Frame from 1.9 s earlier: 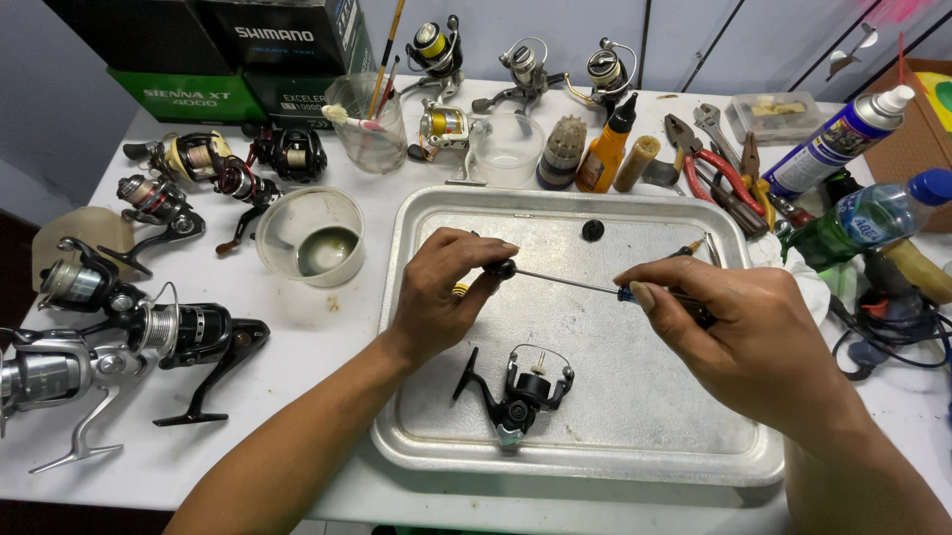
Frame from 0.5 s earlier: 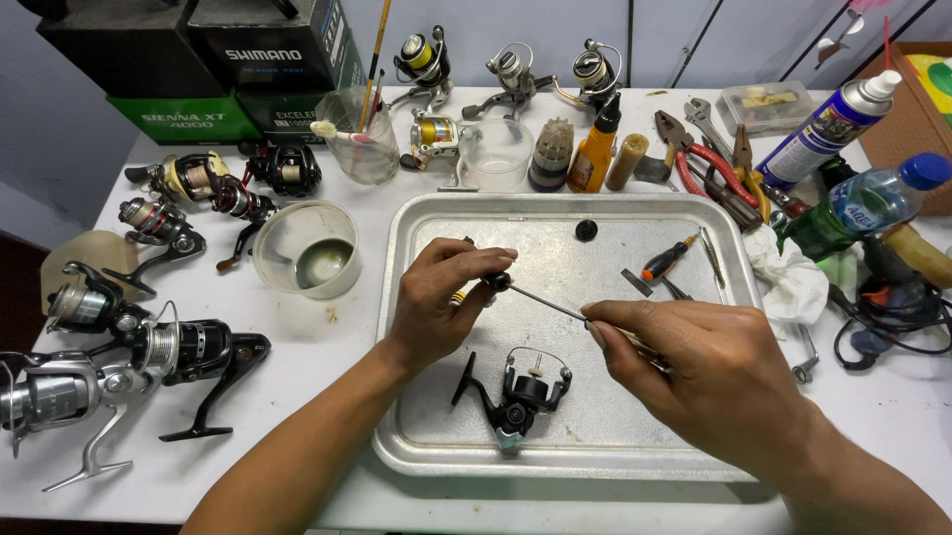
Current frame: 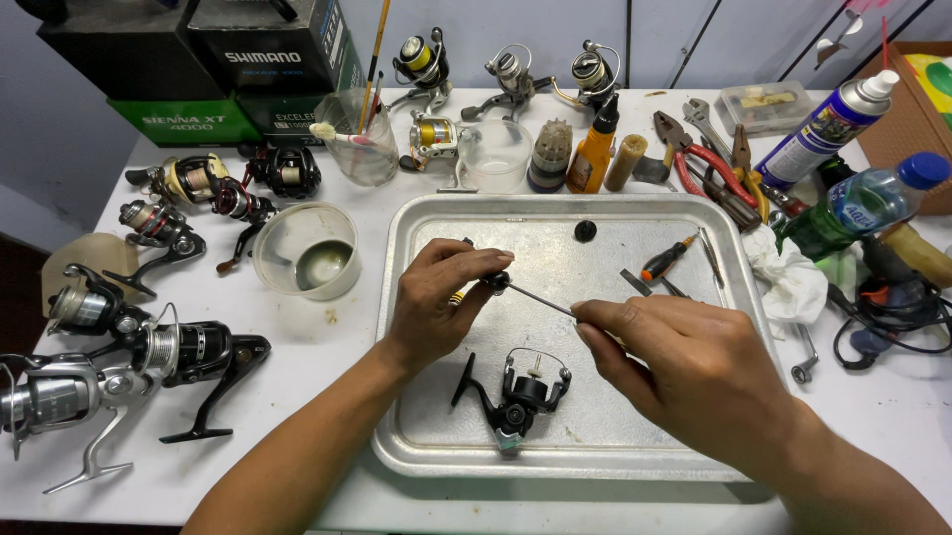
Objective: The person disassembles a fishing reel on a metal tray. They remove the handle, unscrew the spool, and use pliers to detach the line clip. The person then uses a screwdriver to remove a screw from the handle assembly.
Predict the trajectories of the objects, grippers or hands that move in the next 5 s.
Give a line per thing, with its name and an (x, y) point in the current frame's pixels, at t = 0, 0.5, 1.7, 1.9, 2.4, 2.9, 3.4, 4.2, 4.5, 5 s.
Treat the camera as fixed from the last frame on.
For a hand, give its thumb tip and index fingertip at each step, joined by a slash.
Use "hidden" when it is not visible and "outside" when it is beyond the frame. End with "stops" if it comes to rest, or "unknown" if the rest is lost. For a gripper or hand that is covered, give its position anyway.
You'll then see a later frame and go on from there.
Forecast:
screwdriver with clear handle: (586, 318) (580, 323) (629, 275) (611, 275) (590, 277) (583, 284) (560, 269) (559, 267) (556, 267) (580, 271)
black handle knob: (497, 281) (499, 285) (523, 243) (520, 247) (512, 256) (511, 263) hidden hidden hidden hidden
left hand: (502, 278)/(507, 262) (503, 286)/(510, 270) (520, 237)/(525, 229) (538, 242)/(513, 243) (523, 247)/(506, 249) (523, 256)/(506, 259) (520, 248)/(510, 249) (525, 260)/(532, 242) (524, 263)/(531, 252) (520, 256)/(525, 251)
right hand: (585, 335)/(580, 315) (579, 340)/(572, 313) (639, 277)/(603, 277) (613, 273)/(581, 283) (594, 281)/(569, 269) (598, 292)/(561, 271) (590, 292)/(550, 264) (572, 277)/(546, 260) (588, 273)/(560, 252) (586, 282)/(565, 264)

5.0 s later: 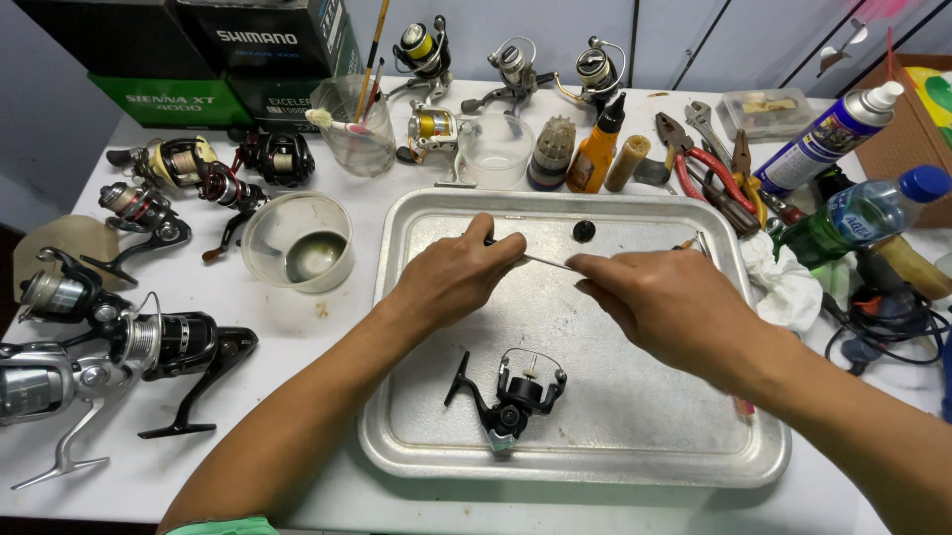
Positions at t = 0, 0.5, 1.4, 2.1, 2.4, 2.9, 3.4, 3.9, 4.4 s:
screwdriver with clear handle: (580, 272) (586, 248) (588, 254) (590, 251) (577, 255) (585, 242) stops
left hand: (518, 254)/(524, 249) (510, 241)/(508, 235) (508, 243)/(508, 236) (503, 237)/(504, 233) (506, 240)/(504, 233) (498, 232)/(496, 227) (493, 234)/(496, 227) (498, 240)/(503, 231) (501, 239)/(502, 230)
right hand: (587, 284)/(566, 264) (590, 228)/(578, 241) (597, 249)/(577, 225) (615, 218)/(576, 240) (581, 257)/(566, 253) (608, 218)/(574, 236) (582, 261)/(577, 207) (581, 257)/(574, 245) (589, 252)/(580, 243)

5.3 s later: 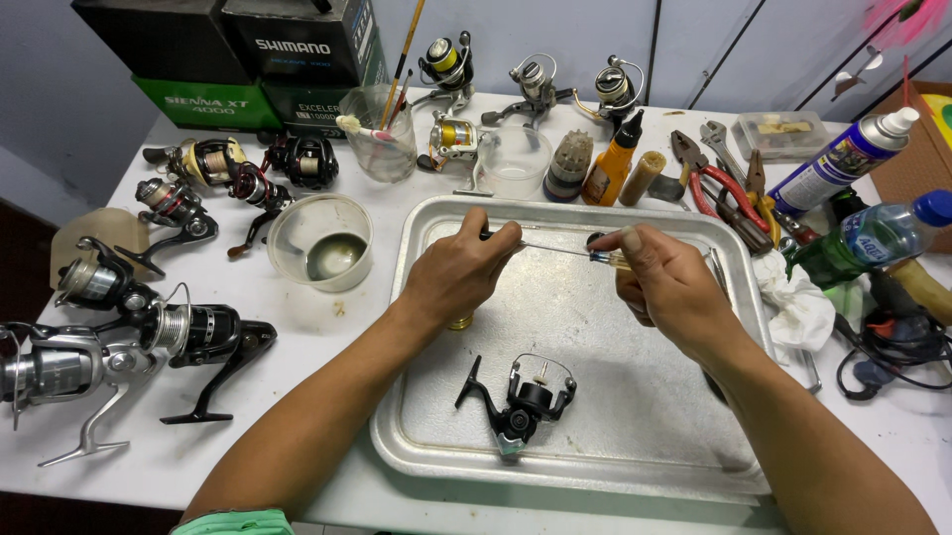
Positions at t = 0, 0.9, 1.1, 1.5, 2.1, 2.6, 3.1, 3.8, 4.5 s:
black handle knob: hidden hidden hidden hidden (506, 242) (508, 241) (516, 247) (527, 257) (551, 265)
left hand: (513, 243)/(516, 236) (524, 254)/(514, 244) (525, 255)/(512, 249) (522, 251)/(508, 246) (513, 254)/(511, 232) (507, 244)/(513, 232) (514, 252)/(531, 226) (526, 261)/(538, 231) (528, 274)/(493, 175)
right hand: (631, 231)/(597, 247) (618, 258)/(597, 233) (622, 260)/(598, 227) (623, 248)/(600, 225) (621, 251)/(617, 216) (638, 246)/(613, 232) (625, 254)/(634, 221) (544, 281)/(549, 260) (556, 279)/(558, 255)

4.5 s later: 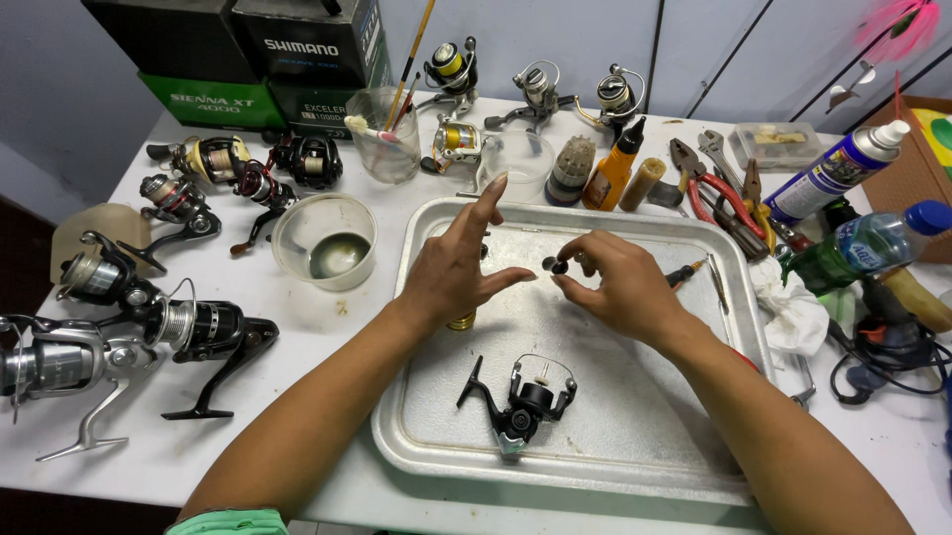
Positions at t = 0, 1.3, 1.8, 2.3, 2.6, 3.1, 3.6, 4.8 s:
screwdriver with clear handle: (586, 263) (567, 273) (586, 274) (555, 274) (549, 266) (478, 230) (491, 231) (589, 294)
reel handle crank arm: (483, 248) (482, 251) (473, 258) (423, 220) (393, 239) (393, 263) (416, 265) (532, 263)
black handle knob: (555, 266) (558, 275) (580, 298) hidden hidden hidden hidden hidden
left hand: (532, 274)/(501, 176) (521, 262)/(508, 184) (470, 256)/(493, 177) (426, 232)/(427, 141) (400, 253)/(394, 162) (402, 274)/(389, 186) (417, 282)/(406, 201) (555, 247)/(490, 143)
right hand: (559, 280)/(562, 257) (565, 279)/(555, 263) (581, 287)/(577, 272) (546, 286)/(545, 269) (544, 279)/(543, 264) (457, 244)/(460, 233) (468, 242)/(475, 234) (543, 305)/(542, 290)

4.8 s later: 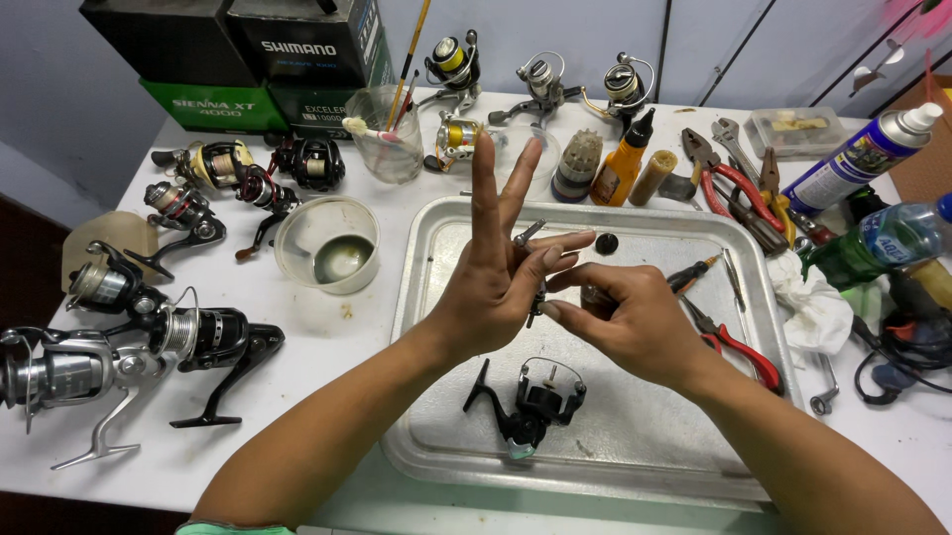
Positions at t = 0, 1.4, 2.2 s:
reel handle crank arm: (533, 270) (556, 274) (567, 289)
left hand: (557, 252)/(484, 147) (560, 268)/(562, 251) (564, 280)/(579, 274)
right hand: (547, 310)/(547, 294) (565, 308)/(539, 304) (564, 302)/(559, 315)

